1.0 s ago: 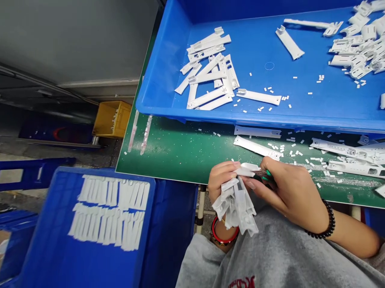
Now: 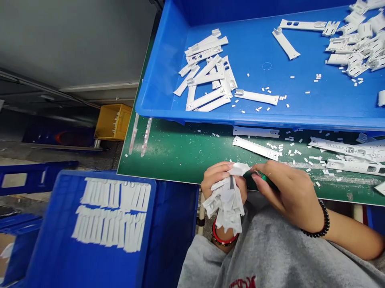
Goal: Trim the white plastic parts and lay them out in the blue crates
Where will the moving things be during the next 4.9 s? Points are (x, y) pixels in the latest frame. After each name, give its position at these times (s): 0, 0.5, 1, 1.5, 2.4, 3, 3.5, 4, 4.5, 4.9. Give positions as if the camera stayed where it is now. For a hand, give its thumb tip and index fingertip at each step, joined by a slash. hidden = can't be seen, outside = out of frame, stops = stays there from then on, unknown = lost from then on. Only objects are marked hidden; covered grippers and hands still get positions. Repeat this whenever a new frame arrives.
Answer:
green-handled cutter: (260, 175) (290, 155) (281, 171) (254, 186) (275, 169) (261, 205) (260, 173) (256, 177) (274, 161) (270, 152)
bunch of white plastic parts: (226, 200) (210, 215) (236, 183) (194, 189) (228, 203) (197, 174) (232, 192) (238, 197) (233, 197) (234, 199)
long white plastic part: (256, 148) (255, 149) (258, 139) stops
long white plastic part: hidden hidden hidden (238, 156) (249, 145) stops
left hand: (234, 170)/(227, 177) (229, 175)/(216, 181) (245, 167)/(242, 163) (213, 170)/(206, 159) (250, 178)/(245, 175) (223, 161)/(219, 157) (231, 175)/(232, 169) (238, 179)/(235, 171) (236, 175)/(233, 173) (237, 175)/(235, 171)
right hand: (257, 176)/(251, 177) (271, 157)/(268, 156) (261, 174)/(261, 173) (259, 181)/(244, 177) (256, 176)/(252, 170) (258, 207)/(245, 187) (260, 182)/(249, 169) (265, 184)/(252, 176) (269, 168)/(261, 160) (268, 164)/(260, 156)

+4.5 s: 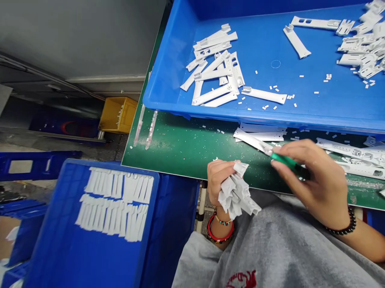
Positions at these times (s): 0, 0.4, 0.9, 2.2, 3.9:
green-handled cutter: (280, 158) (276, 150) (267, 172) (284, 168) (283, 181)
bunch of white plastic parts: (236, 193) (238, 194) (246, 190) (243, 182) hidden
left hand: (240, 171)/(238, 169) (242, 171)/(240, 167) (244, 179)/(245, 167) (242, 170)/(241, 160) unknown
right hand: (274, 166)/(267, 157) (274, 161)/(266, 153) (260, 176)/(259, 174) (270, 173)/(277, 174) (264, 189)/(268, 192)

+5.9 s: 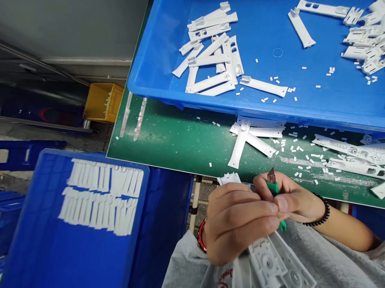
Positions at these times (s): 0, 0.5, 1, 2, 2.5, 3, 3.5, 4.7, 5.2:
green-handled cutter: (273, 187) (274, 187) (276, 190) (268, 160) (269, 175) (281, 168) (280, 165) (292, 154) (268, 168)
bunch of white plastic parts: hidden hidden (244, 257) (218, 175) (230, 179) (227, 182) (230, 182) (180, 185) (215, 180)
long white plastic part: hidden hidden hidden hidden hidden hidden hidden (251, 141) (234, 129)
right hand: (277, 207)/(274, 207) (277, 209)/(273, 206) (276, 209)/(269, 209) (270, 168)/(254, 151) (269, 181)/(256, 175) (277, 174)/(270, 165) (282, 167)/(267, 163) (269, 157)/(266, 147) (260, 173)/(248, 159)

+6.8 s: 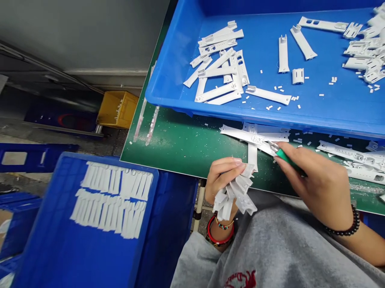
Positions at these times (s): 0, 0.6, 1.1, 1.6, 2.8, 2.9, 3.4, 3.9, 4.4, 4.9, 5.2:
green-handled cutter: (281, 154) (286, 155) (269, 170) (277, 167) (261, 177) (258, 174) (258, 170) (255, 173) (269, 150) (267, 157) (255, 167)
bunch of white plastic parts: (235, 194) (238, 193) (244, 190) (242, 196) (224, 177) (225, 177) (222, 180) (216, 187) (210, 187) (215, 188) (217, 189)
long white plastic part: hidden hidden hidden (260, 174) (219, 138) stops
left hand: (246, 170)/(249, 167) (247, 171)/(251, 166) (248, 175)/(252, 165) (254, 184)/(258, 174) (233, 163)/(233, 164) (234, 163)/(234, 163) (237, 162)/(234, 162) (234, 165)/(230, 167) (231, 163)/(227, 168) (232, 163)/(229, 168) (236, 167)/(232, 169)
right hand: (276, 168)/(269, 154) (280, 163)/(272, 159) (256, 172)/(275, 186) (257, 173)/(259, 172) (259, 182)/(247, 172) (259, 181)/(247, 169) (261, 181)/(248, 162) (261, 179)/(246, 161) (271, 162)/(258, 144) (265, 165)/(253, 156) (245, 175)/(257, 182)

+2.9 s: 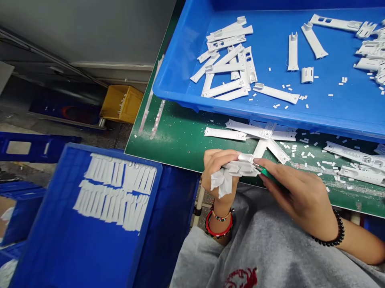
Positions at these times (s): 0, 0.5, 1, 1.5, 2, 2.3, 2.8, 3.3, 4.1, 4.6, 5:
green-handled cutter: (265, 171) (264, 168) (261, 170) (276, 147) (275, 154) (262, 164) (270, 176) (265, 163) (274, 173) (278, 161) (276, 173)
bunch of white plastic parts: (230, 173) (227, 176) (221, 182) (215, 182) (220, 183) (222, 185) (226, 181) (204, 172) (237, 169) stops
long white plastic part: hidden hidden hidden hidden (242, 159) (244, 160) (243, 154) (225, 134) stops
left hand: (240, 159)/(240, 159) (243, 159)/(240, 159) (240, 161)/(236, 163) (236, 159)/(233, 164) (238, 159)/(235, 165) (241, 164)/(237, 165) (237, 157)/(237, 158) (235, 163)/(221, 147) (248, 162)/(242, 167) (248, 164)/(241, 166) (250, 165)/(244, 167)
right hand: (265, 179)/(254, 166) (267, 178)/(255, 158) (267, 177)/(252, 157) (278, 159)/(266, 141) (272, 163)/(259, 153) (252, 171)/(263, 179) (259, 175)/(274, 187) (268, 170)/(260, 159) (279, 184)/(261, 163) (282, 169)/(269, 152) (266, 178)/(273, 186)

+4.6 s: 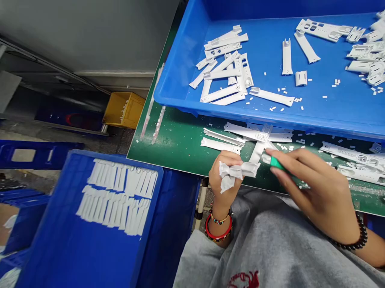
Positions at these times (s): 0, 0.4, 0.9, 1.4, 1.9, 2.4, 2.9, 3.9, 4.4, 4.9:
green-handled cutter: (274, 162) (272, 174) (271, 172) (286, 170) (270, 162) (257, 176) (255, 169) (253, 172) (260, 184) (273, 179)
bunch of white plastic parts: (235, 173) (236, 172) (239, 173) (240, 176) (197, 176) (225, 169) (229, 168) (229, 169) (231, 170) (236, 183)
long white plastic part: hidden (252, 167) (256, 166) (259, 170) (236, 131) (217, 130) stops
long white plastic part: hidden hidden hidden hidden hidden hidden hidden (238, 165) (241, 164) (247, 172)
left hand: (246, 166)/(240, 168) (248, 166)/(243, 169) (250, 164)/(246, 169) (252, 172)/(247, 170) (212, 163)/(207, 164) (235, 163)/(232, 161) (238, 163)/(236, 162) (240, 173)/(237, 163) (241, 167)/(239, 163) (249, 181)/(256, 162)
right hand: (278, 170)/(265, 154) (262, 179)/(270, 187) (256, 175)/(276, 185) (258, 178)/(259, 164) (257, 160)/(250, 141) (256, 181)/(243, 174) (256, 174)/(245, 158) (239, 174)/(258, 182) (242, 186)/(264, 194) (256, 177)/(245, 167)

